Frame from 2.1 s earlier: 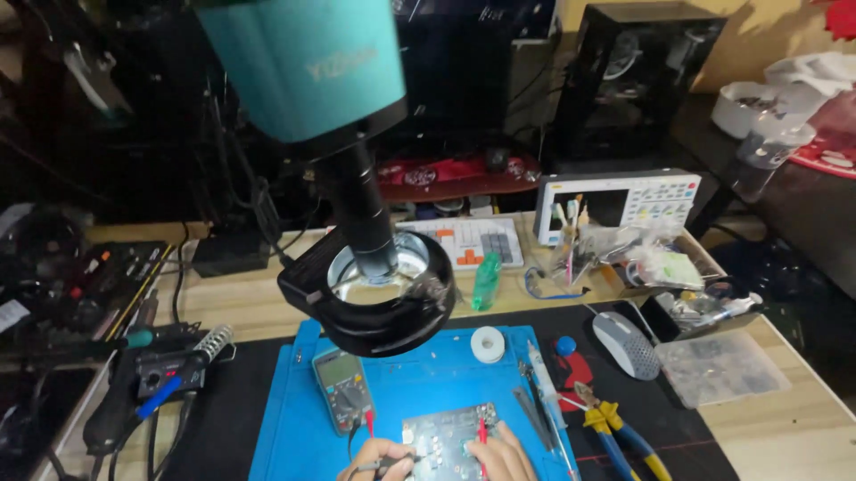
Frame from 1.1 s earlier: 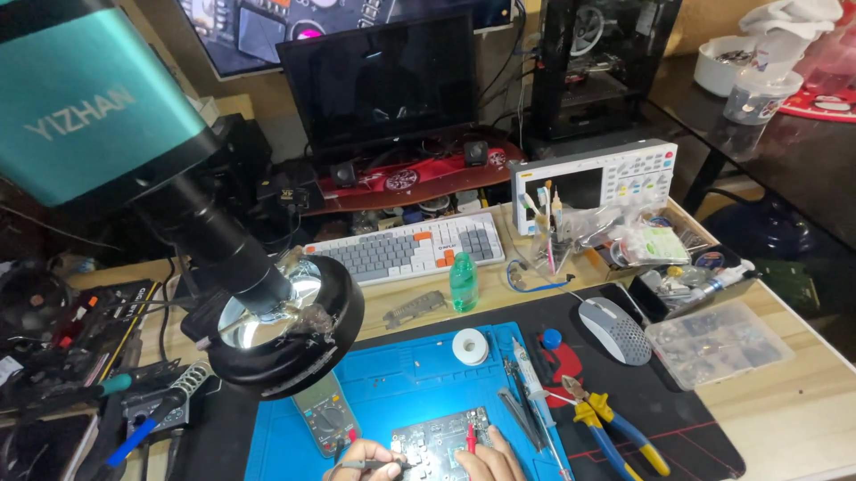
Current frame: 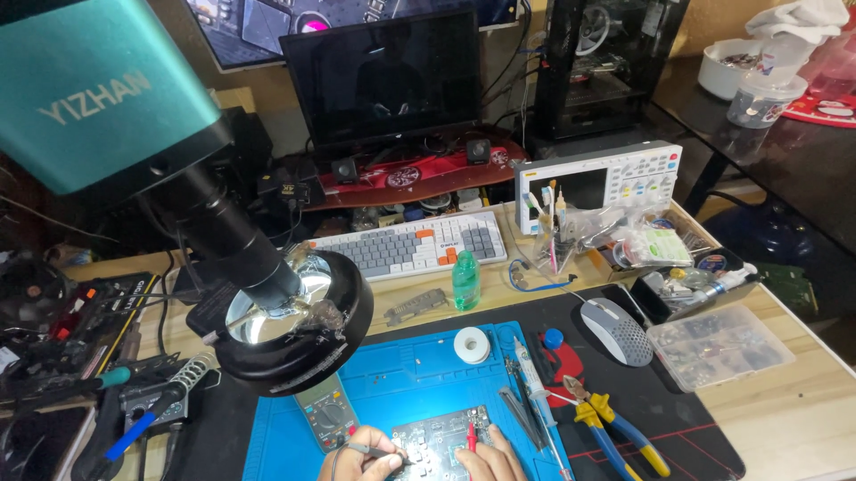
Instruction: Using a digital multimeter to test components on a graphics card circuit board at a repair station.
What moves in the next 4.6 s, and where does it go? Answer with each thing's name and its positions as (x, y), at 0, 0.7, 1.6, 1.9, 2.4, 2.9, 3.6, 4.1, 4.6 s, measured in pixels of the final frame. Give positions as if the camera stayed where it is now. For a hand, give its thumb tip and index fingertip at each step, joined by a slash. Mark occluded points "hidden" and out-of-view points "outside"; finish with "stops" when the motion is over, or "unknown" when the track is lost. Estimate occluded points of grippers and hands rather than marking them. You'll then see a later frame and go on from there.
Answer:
black multimeter probe: (379, 453) (375, 439) (377, 441) (378, 441) (377, 466) outside outside stops
left hand: (398, 455)/(395, 454) (402, 446)/(397, 448) (402, 446)/(404, 450) (401, 446)/(403, 449) (394, 465)/(396, 462) outside/(406, 465) outside/(409, 470) stops
right hand: (439, 478)/(453, 453) (438, 479)/(451, 452) outside/(454, 456) stops

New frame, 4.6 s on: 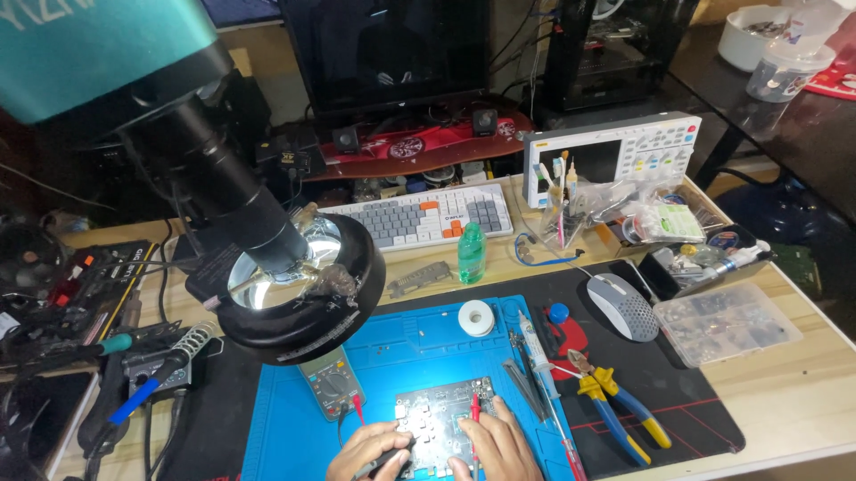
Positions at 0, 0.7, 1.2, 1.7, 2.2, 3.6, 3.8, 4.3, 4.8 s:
red multimeter probe: (475, 417) (475, 417) (475, 418) (476, 421) (476, 422) outside (464, 475) outside outside
right hand: (454, 457)/(458, 424) (454, 457)/(458, 422) (454, 458)/(458, 422) (453, 458)/(460, 422) (455, 460)/(461, 423) outside/(442, 475) (449, 470)/(448, 468) (442, 476)/(443, 477) (442, 478)/(442, 477)

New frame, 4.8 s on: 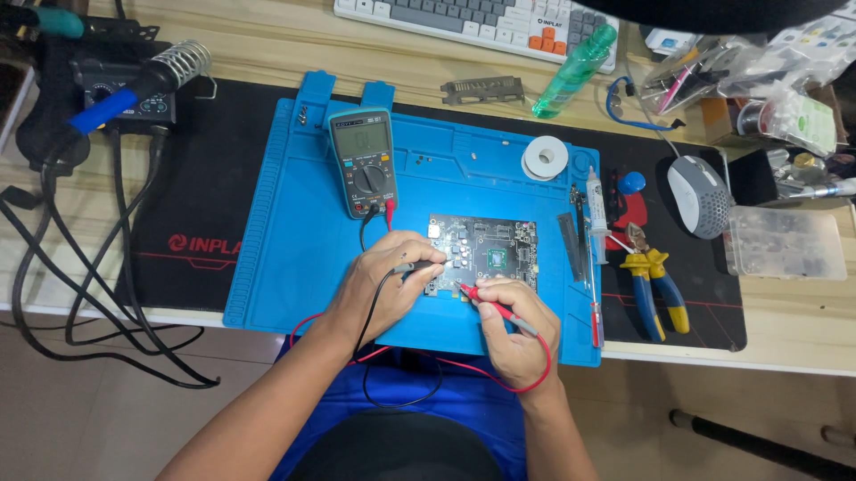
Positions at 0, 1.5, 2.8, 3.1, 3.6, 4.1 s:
red multimeter probe: (496, 306) (481, 302) (475, 305) stops
right hand: (481, 297)/(479, 297) (467, 298)/(464, 290) (462, 297)/(458, 292) stops

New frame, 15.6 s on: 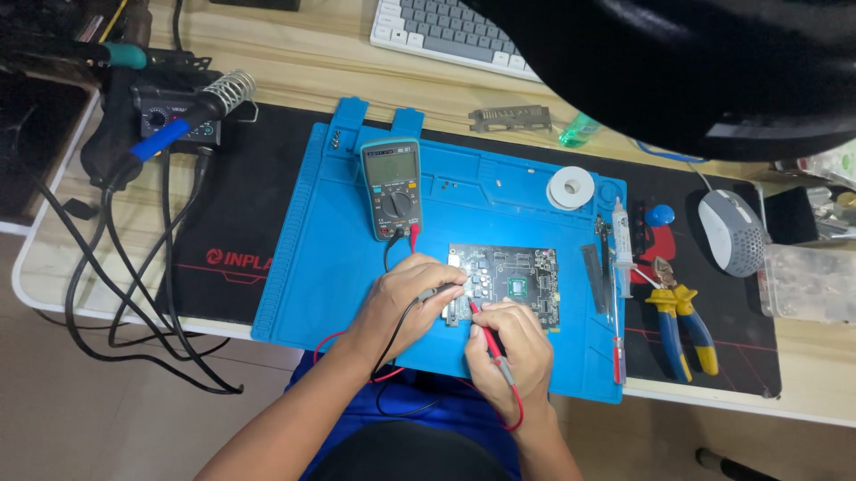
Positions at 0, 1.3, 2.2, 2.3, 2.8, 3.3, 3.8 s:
red multimeter probe: (490, 341) (491, 340) (491, 339) (491, 338) (490, 338) (489, 336) (484, 318)
left hand: (460, 294)/(463, 283) (458, 289)/(463, 280) (457, 290)/(463, 279) (457, 290)/(463, 279) (458, 288)/(462, 280) (458, 288)/(462, 279) (458, 276)/(465, 269)
right hand: (479, 325)/(473, 322) (480, 323)/(473, 321) (480, 320)/(473, 319) (480, 320)/(473, 320) (480, 321)/(473, 319) (479, 319)/(472, 318) (478, 305)/(472, 325)

